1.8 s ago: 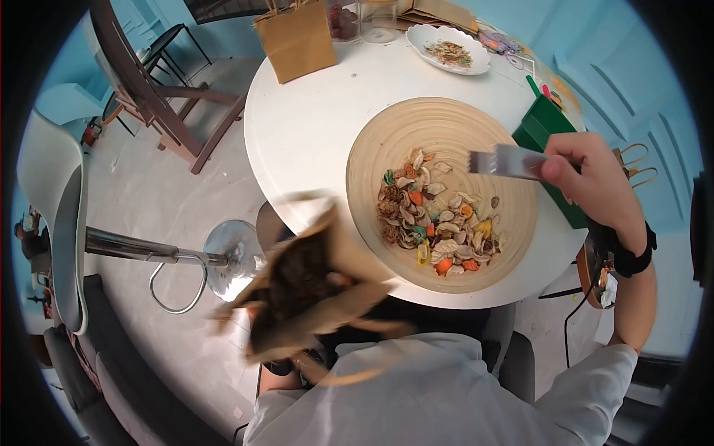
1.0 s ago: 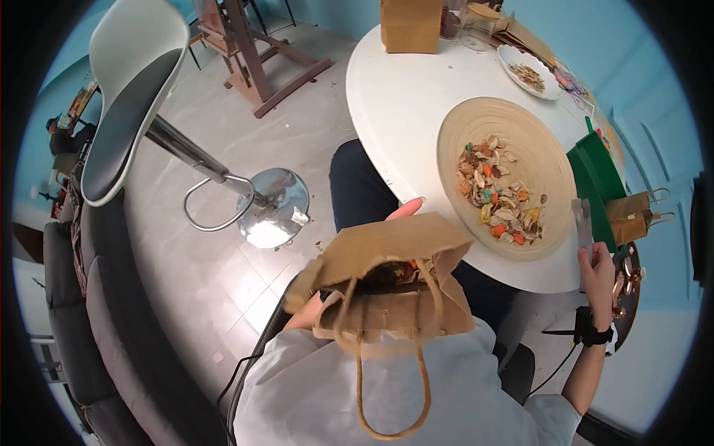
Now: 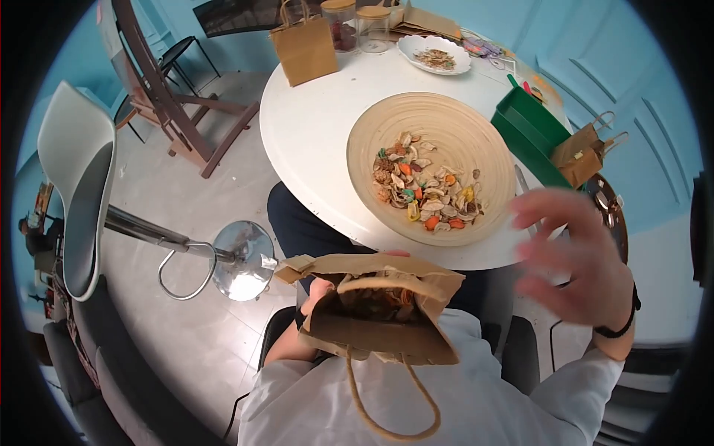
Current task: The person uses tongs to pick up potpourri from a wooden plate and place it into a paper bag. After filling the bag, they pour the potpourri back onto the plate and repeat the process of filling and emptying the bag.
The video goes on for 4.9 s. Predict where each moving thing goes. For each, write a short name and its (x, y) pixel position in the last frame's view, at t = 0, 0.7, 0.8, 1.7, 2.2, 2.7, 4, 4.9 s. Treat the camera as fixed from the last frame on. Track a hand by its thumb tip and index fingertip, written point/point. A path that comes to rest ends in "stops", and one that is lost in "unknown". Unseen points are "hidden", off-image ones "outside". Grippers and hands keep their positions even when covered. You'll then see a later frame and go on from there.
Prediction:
brown paper bag: (386, 243) (507, 100) (540, 91) (559, 134) (551, 127) stops
brown paper bag with gold clip: (305, 51) (305, 51) (305, 51) (305, 51) (305, 51) (305, 51) (315, 152) (334, 254)
right hand: (520, 277)/(515, 242) (554, 131)/(564, 140) (565, 106)/(574, 122) (575, 141)/(583, 145) (564, 136)/(576, 138) (481, 280)/(485, 263) (372, 195)/(331, 159) (405, 277)/(400, 265)

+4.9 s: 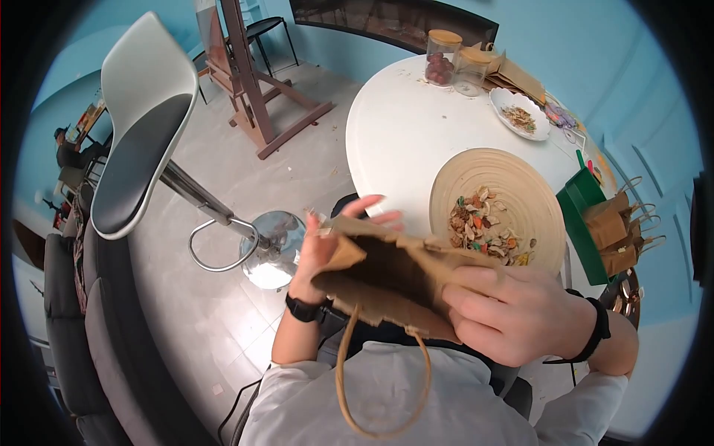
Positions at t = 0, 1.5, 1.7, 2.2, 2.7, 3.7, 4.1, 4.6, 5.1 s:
brown paper bag with gold clip: (390, 281) (389, 244) (387, 243) (377, 255) (379, 268) (384, 280) (385, 283) (386, 288) (387, 289)
metal tongs: (567, 268) (567, 268) (567, 268) (567, 268) (567, 268) (587, 282) (544, 272) (523, 249) (514, 250)
left hand: (304, 213)/(375, 200) (343, 282)/(352, 208) (338, 281)/(353, 213) (299, 264)/(344, 224) (300, 271)/(345, 232) (306, 280)/(353, 245) unknown
right hand: (478, 328)/(481, 318) (412, 250)/(401, 211) (411, 253)/(393, 218) (448, 232)/(434, 209) (572, 239)/(569, 228) (600, 283)/(599, 301) (551, 265)/(566, 295) (531, 244)/(553, 270) (522, 248)/(548, 264)

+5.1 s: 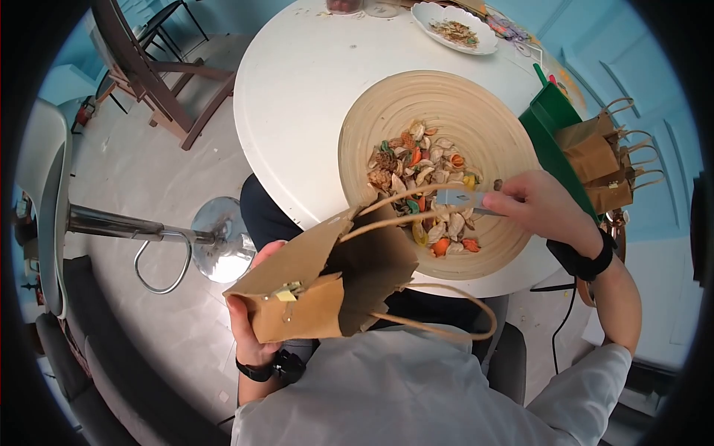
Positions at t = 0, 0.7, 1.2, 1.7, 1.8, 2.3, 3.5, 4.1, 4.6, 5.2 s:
brown paper bag with gold clip: (321, 279) (322, 271) (314, 261) (315, 260) (314, 259) (313, 258) (324, 268) stops
metal tongs: (474, 201) (447, 223) (425, 130) (472, 141) (470, 115) (494, 169) (474, 167) (479, 186) (469, 174) (474, 182)
potpourri: (424, 187) (425, 181) (438, 195) (438, 195) (438, 195) (438, 195) (446, 193) stops
right hand: (484, 201)/(523, 216) (474, 213)/(523, 210) (451, 145)/(480, 131) (502, 154)/(520, 142) (493, 128)/(509, 119) (517, 167)/(517, 157) (479, 163)/(525, 171) (497, 177)/(545, 180) (499, 160)/(559, 160) (488, 178)/(538, 182)

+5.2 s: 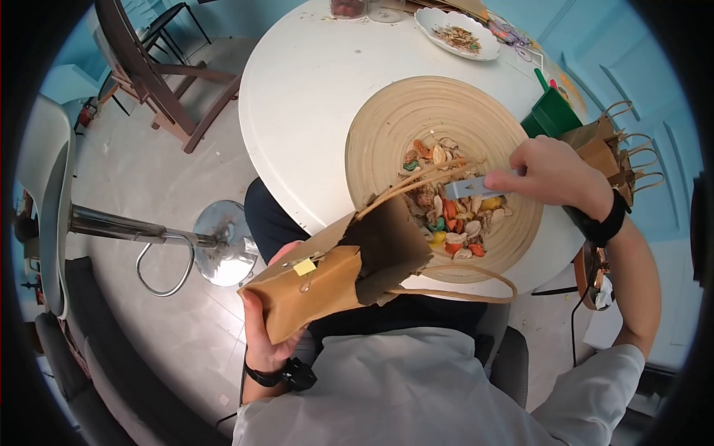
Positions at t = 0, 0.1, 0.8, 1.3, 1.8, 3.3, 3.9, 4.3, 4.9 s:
metal tongs: (480, 185) (470, 192) (483, 179) (455, 213) (506, 173) (468, 202) (473, 146) (456, 149) (473, 148)
potpourri: (452, 201) (451, 201) (449, 200) (445, 187) (447, 198) stops
right hand: (491, 182)/(540, 186) (480, 189)/(531, 188) (494, 175)/(544, 181) (483, 206)/(543, 193) (508, 165)/(557, 188) (485, 202)/(546, 190) (477, 142)/(529, 154) (461, 150)/(516, 162) (483, 145)/(536, 159)

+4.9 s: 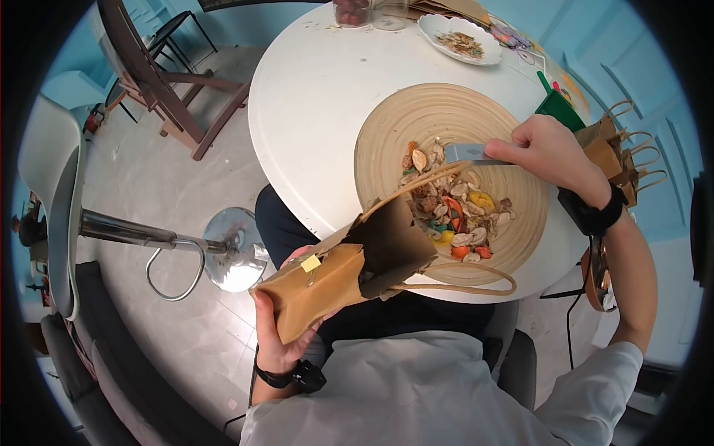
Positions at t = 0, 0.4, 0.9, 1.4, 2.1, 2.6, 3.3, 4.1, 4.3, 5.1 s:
metal tongs: (477, 153) (500, 131) (445, 153) (457, 154) (483, 164) (470, 164) (463, 177) (473, 177) (474, 137) (471, 144)
right hand: (487, 150)/(540, 162) (502, 124)/(551, 138) (449, 149)/(508, 146) (464, 153)/(516, 158) (493, 161)/(551, 162) (475, 159)/(525, 155) (467, 173)/(520, 175) (488, 176)/(548, 177) (493, 151)/(518, 135) (499, 153)/(514, 141)

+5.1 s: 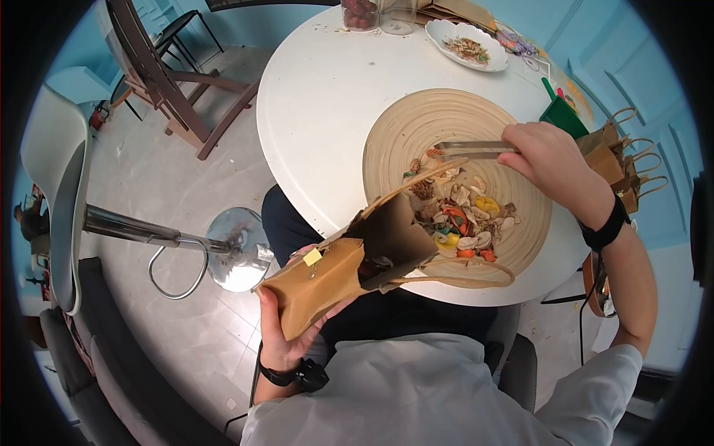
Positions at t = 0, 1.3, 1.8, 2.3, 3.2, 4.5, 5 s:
metal tongs: (477, 149) (476, 148) (472, 158) (493, 199) (481, 186) (540, 217) (486, 212)
right hand: (504, 159)/(519, 147) (497, 167)/(515, 156) (494, 172)/(509, 162) (522, 211)/(529, 200) (509, 207)/(522, 193) (557, 203)/(582, 232) (504, 207)/(539, 225)

